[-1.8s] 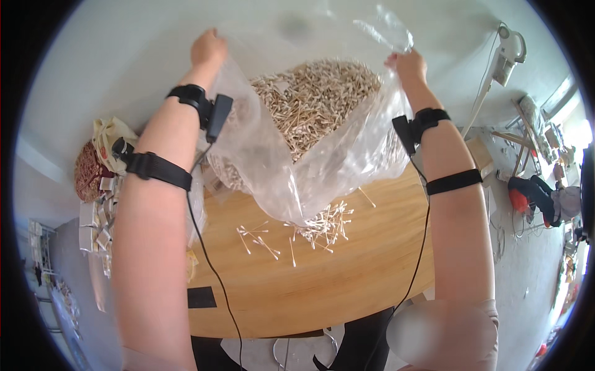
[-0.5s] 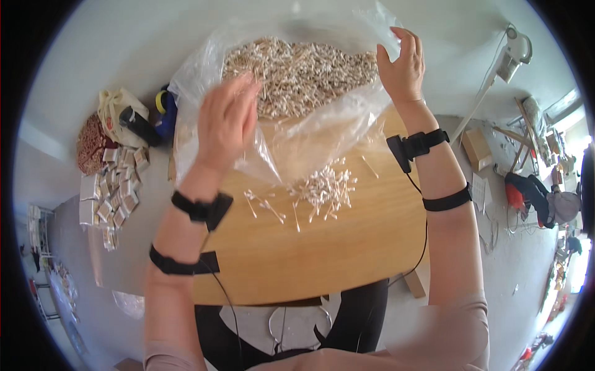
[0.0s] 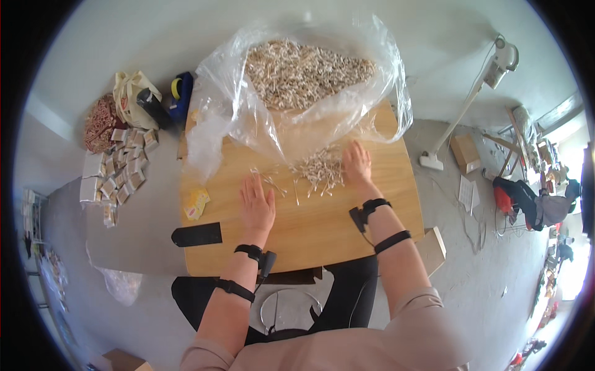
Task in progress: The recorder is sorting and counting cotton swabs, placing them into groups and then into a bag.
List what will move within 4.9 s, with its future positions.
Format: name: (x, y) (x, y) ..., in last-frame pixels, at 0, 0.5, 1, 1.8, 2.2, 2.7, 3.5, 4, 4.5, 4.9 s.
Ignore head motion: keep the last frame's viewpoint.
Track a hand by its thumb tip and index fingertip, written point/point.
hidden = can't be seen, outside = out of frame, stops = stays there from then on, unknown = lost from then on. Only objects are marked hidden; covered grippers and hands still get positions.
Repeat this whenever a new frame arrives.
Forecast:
large handful of cotton swabs: hidden hidden hidden hidden (275, 71) (282, 75) (285, 73) (298, 116) (272, 174) (271, 178)
left hand: (269, 192)/(255, 176) (271, 179)/(260, 166) (274, 183)/(262, 169) (275, 185)/(263, 171) (275, 185)/(263, 171) (276, 184)/(265, 171) (275, 182)/(262, 168) (270, 175)/(260, 162) (244, 189)/(232, 179) (250, 190)/(235, 182)
right hand: (344, 154)/(348, 146) (308, 114)/(310, 103) (272, 83)/(256, 60) (274, 78)/(258, 58) (278, 65)/(265, 49) (287, 73)/(271, 53) (302, 63)/(284, 48) (319, 130)/(299, 110) (281, 195)/(264, 174) (296, 128)/(292, 101)

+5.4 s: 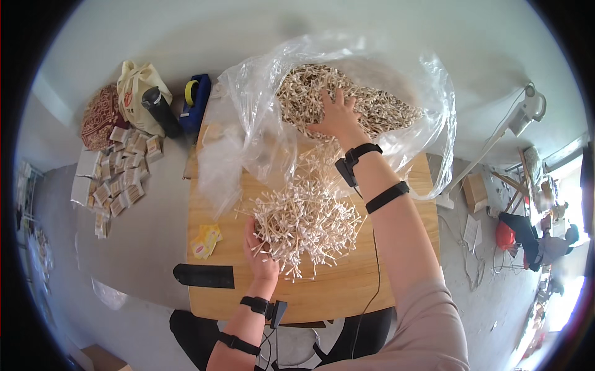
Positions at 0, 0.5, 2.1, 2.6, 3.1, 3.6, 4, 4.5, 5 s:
large clear plastic bag of cotton swabs: (339, 107) (339, 107) (339, 107) (339, 107) (339, 107) (341, 108) (339, 95) (348, 90) (353, 92)
large handful of cotton swabs: hidden (336, 100) (344, 106) (348, 205) (352, 227) hidden hidden hidden hidden
left hand: (264, 232)/(256, 217) (273, 235)/(254, 219) (278, 228)/(260, 214) (263, 223)/(252, 211) (231, 222)/(234, 206) (269, 160)/(250, 167) (263, 106)/(269, 117) (260, 58)/(266, 63) (278, 32)/(262, 38)
right hand: (313, 124)/(328, 87) (329, 121)/(331, 85) (352, 118)/(352, 80) (361, 233)/(357, 201) (369, 245)/(362, 211) (382, 173)/(387, 175) (378, 122)/(374, 131) (416, 83)/(409, 90) (425, 71)/(421, 70)

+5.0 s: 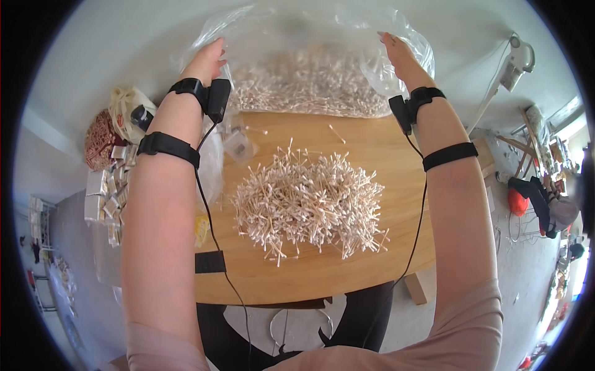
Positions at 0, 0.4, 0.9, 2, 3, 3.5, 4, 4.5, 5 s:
large clear plastic bag of cotton swabs: (309, 70) (304, 86) stops
small bunch of cotton swabs: hidden hidden hidden hidden (329, 143) (349, 138) (279, 151) (328, 149) (278, 163)
left hand: (225, 34)/(217, 42) (213, 89)/(213, 87) (284, 246)/(286, 229) (263, 245)/(253, 230) unknown
right hand: (381, 33)/(379, 33) (381, 86)/(377, 85) (323, 237)/(314, 219) (338, 159)/(334, 159) (322, 154)/(329, 150) (354, 121)/(346, 123) (278, 160)/(278, 155) (319, 128)/(315, 133) (277, 167)/(279, 164)

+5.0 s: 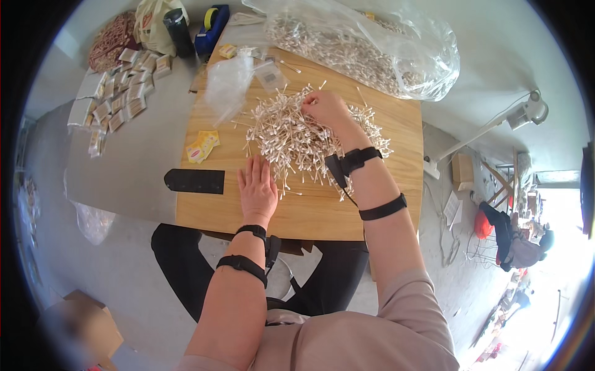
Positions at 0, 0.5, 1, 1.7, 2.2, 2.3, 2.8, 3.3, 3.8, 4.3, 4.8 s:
small bunch of cotton swabs: (307, 104) (352, 111) (309, 117) (361, 123) (333, 133) (315, 138) (346, 131) (317, 127) (351, 150) (339, 175) (288, 262)
right hand: (305, 107)/(306, 106) (355, 94)/(350, 96) (306, 125)/(309, 119) (368, 107)/(363, 110) (328, 130)/(326, 132) (309, 142)/(313, 136) (339, 126)/(338, 128) (308, 125)/(317, 125) (352, 135)/(351, 142) (357, 156)/(351, 155) (288, 244)/(284, 250)

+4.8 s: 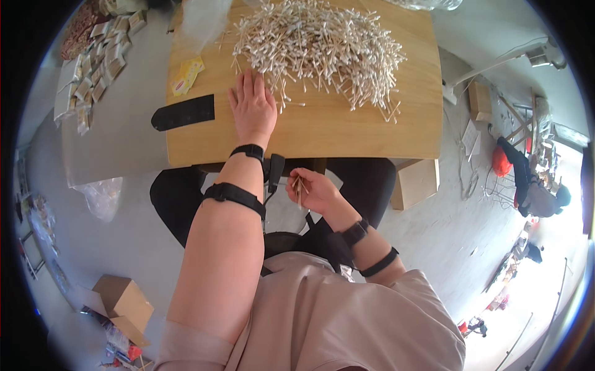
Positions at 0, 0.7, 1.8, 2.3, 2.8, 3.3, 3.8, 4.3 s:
a few cotton swabs: hidden hidden hidden (284, 94) (334, 89) (313, 98) (321, 104) (328, 111)
right hand: (298, 169)/(293, 175) (287, 179)/(284, 173) (277, 98)/(280, 96) (283, 92)/(286, 89) (336, 82)/(336, 80) (310, 102)/(317, 93) (318, 108)/(324, 104) (327, 115)/(332, 113)

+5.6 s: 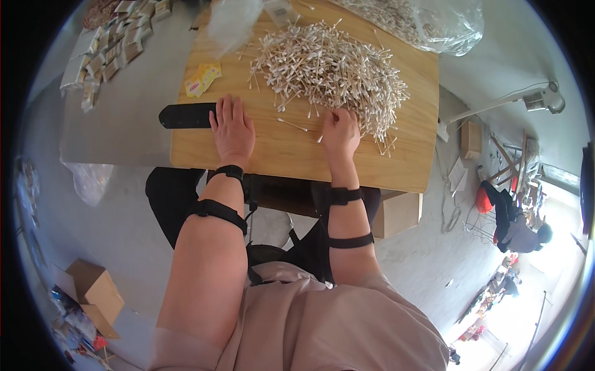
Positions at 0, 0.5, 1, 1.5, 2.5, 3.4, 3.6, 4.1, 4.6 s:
a few cotton swabs: (333, 115) (317, 129) (324, 101) (328, 103) (347, 112) (323, 103) (327, 115) (346, 116) (332, 137)
right hand: (329, 115)/(334, 115) (319, 120)/(317, 122) (325, 105)/(328, 103) (327, 107)/(328, 103) (351, 107)/(340, 109) (320, 103)/(325, 102) (323, 113)/(322, 114) (351, 112)/(351, 111) (330, 134)/(332, 141)

